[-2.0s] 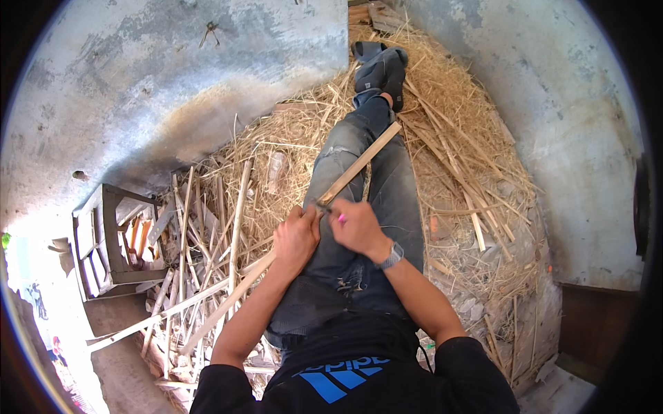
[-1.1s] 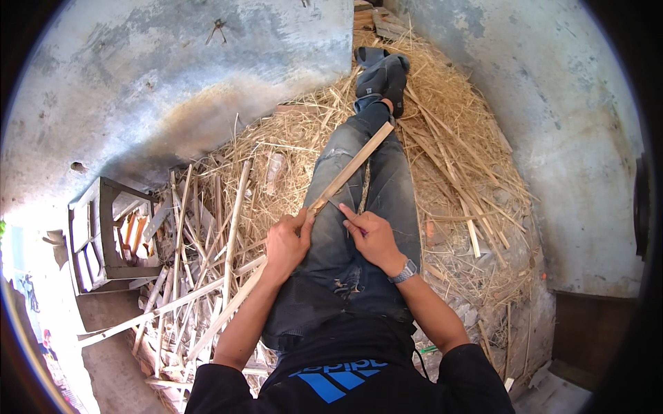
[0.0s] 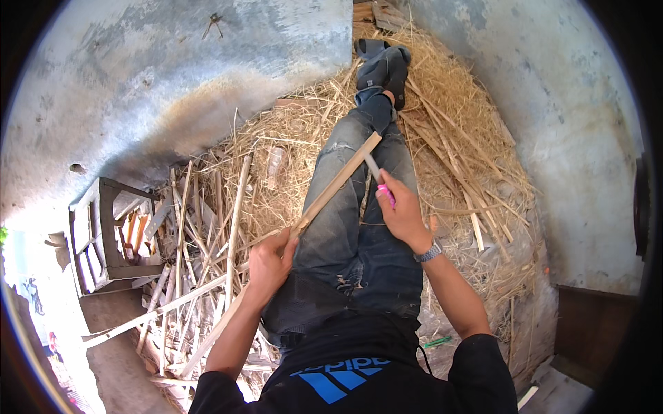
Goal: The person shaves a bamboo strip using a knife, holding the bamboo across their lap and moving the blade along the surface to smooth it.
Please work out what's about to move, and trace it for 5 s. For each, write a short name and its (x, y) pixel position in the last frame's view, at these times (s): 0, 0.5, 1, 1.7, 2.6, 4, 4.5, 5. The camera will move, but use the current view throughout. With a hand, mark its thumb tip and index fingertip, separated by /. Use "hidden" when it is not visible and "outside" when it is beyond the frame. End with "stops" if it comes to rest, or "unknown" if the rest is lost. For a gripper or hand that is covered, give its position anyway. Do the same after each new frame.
long bamboo strip: (297, 229) (311, 219) (289, 235) (301, 222) (265, 265) (250, 280) (295, 239) (287, 253)
knife with pink handle: (380, 183) (357, 217) (358, 203) (345, 218) (394, 171) (381, 192) (357, 215) (349, 208)
left hand: (295, 240)/(289, 231) (307, 232)/(299, 223) (286, 249)/(280, 237) (297, 236)/(291, 227) (257, 281)/(252, 269) (238, 295)/(234, 285) (288, 254)/(284, 245) (279, 270)/(274, 265)
right hand: (380, 192)/(383, 169) (355, 220)/(367, 227) (353, 206)/(369, 213) (341, 221)/(359, 227) (388, 172)/(400, 185) (378, 195)/(393, 207) (347, 213)/(361, 224) (341, 209)/(360, 216)

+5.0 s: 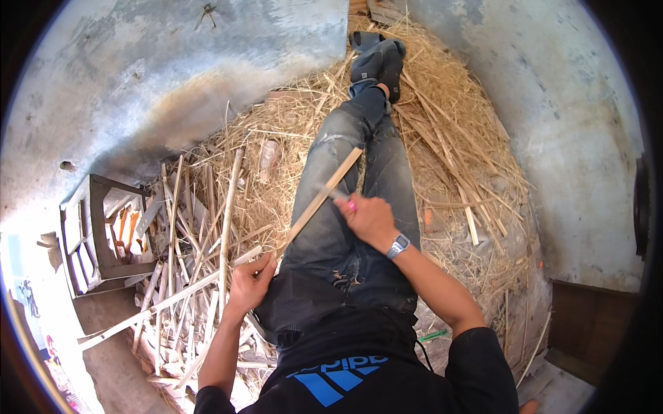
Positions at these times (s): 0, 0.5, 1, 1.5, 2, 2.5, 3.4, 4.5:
knife with pink handle: (345, 201) (360, 200) (348, 200) (373, 174) (362, 182) (384, 169) (351, 194) (387, 148)
left hand: (274, 265)/(268, 260) (273, 259)/(263, 278) (278, 252)/(268, 269) (269, 256)/(259, 279) (273, 254)/(282, 261) (272, 257)/(282, 264) (282, 255)/(274, 247) (280, 259)/(272, 252)
right hand: (337, 202)/(356, 209) (350, 198)/(364, 210) (341, 204)/(361, 208) (361, 172)/(377, 185) (355, 182)/(371, 193) (377, 169)/(387, 185) (346, 197)/(361, 204) (380, 157)/(386, 177)

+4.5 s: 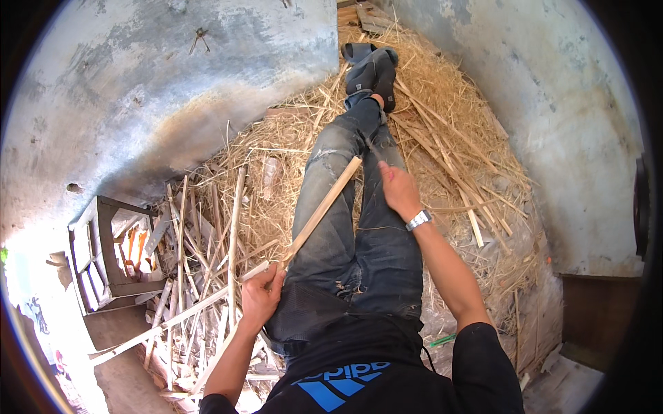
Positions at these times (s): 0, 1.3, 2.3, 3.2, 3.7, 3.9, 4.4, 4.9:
knife with pink handle: (379, 159) (320, 237) (373, 156) (363, 167) (379, 140) (352, 164) (385, 140) (396, 135)
left hand: (283, 274)/(275, 268) (280, 264)/(273, 278) (275, 264)/(285, 271) (278, 259)/(289, 266) (273, 263)/(278, 282) (276, 264)/(268, 289) (277, 266)/(274, 271) (281, 264)/(272, 256)
right hand: (373, 169)/(381, 187) (321, 240)/(340, 241) (358, 157)/(376, 178) (357, 168)/(371, 182) (367, 139)/(384, 161) (333, 168)/(359, 177) (365, 141)/(379, 158) (382, 133)/(387, 147)

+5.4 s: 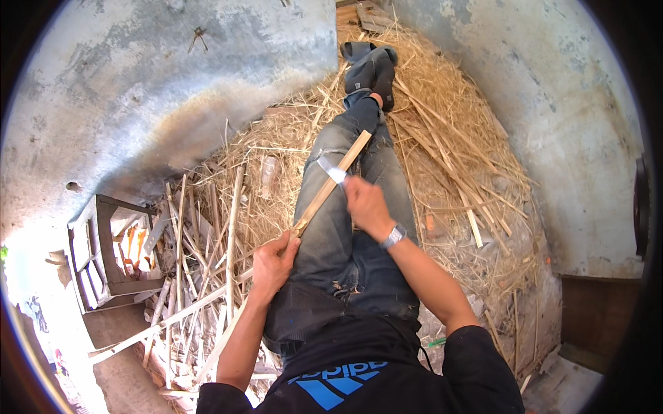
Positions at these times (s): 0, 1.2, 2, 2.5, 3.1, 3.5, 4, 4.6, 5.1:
long bamboo strip: (299, 227) (302, 220) (301, 223) (307, 221) (308, 215) (302, 218) stops
knife with pink handle: (342, 179) (365, 153) (337, 182) (337, 183) (298, 271) (396, 147) (335, 179) (350, 166) (322, 205)
left hand: (296, 243)/(284, 234) (296, 228)/(295, 248) (294, 229)/(293, 254) (304, 235)/(296, 224) (307, 226)/(299, 222) (297, 224)/(292, 250) stops
right hand: (347, 182)/(348, 189) (364, 158)/(366, 172) (339, 187)/(343, 203) (334, 188)/(341, 206) (300, 276)/(314, 275) (391, 147)/(395, 166) (342, 181)/(345, 187) (351, 165)/(354, 183) (330, 205)/(335, 217)

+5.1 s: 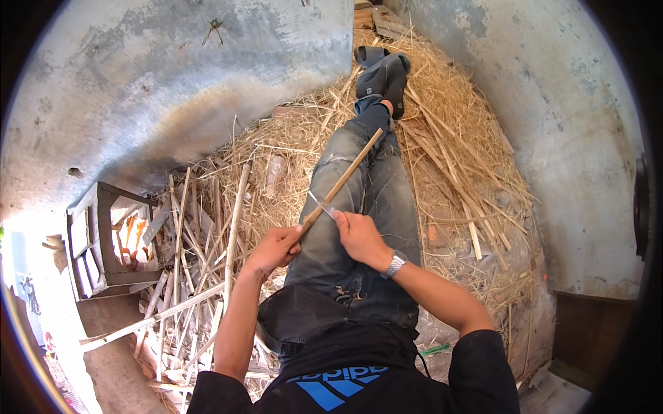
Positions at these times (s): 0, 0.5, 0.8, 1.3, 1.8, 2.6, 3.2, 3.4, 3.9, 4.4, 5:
knife with pink handle: (329, 210) (346, 202) (366, 164) (368, 170) (383, 141) (342, 191) (351, 176) (357, 175) (333, 212) (327, 210) (415, 160)
left hand: (301, 225)/(295, 250) (306, 227)/(305, 252) (306, 227)/(304, 253) (305, 224)/(303, 250) (303, 226)/(301, 251) (315, 236)/(307, 227) (313, 231)/(309, 225) (315, 231)/(308, 226) (313, 237)/(306, 224) (321, 239)/(309, 223) (308, 227)/(305, 248)
right hand: (338, 210)/(342, 223) (350, 194)/(352, 221) (371, 162)/(374, 181) (373, 170)/(374, 187) (383, 141)/(385, 160) (350, 192)/(350, 201) (360, 178)/(365, 193) (362, 174)/(361, 189) (338, 212)/(343, 236) (324, 218)/(335, 224) (397, 165)/(414, 159)

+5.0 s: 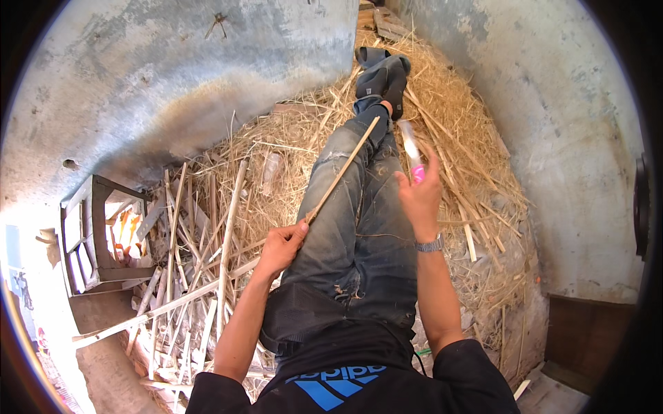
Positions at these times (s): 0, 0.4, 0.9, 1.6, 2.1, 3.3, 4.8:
knife with pink handle: (414, 160) (363, 172) (370, 152) (323, 216) (338, 194) (378, 154) (371, 163)
right hand: (396, 165)/(413, 159) (340, 176)/(368, 164) (374, 152)/(376, 167) (333, 215)/(335, 225) (339, 203)/(343, 226) (353, 161)/(380, 161) (371, 168)/(368, 174)

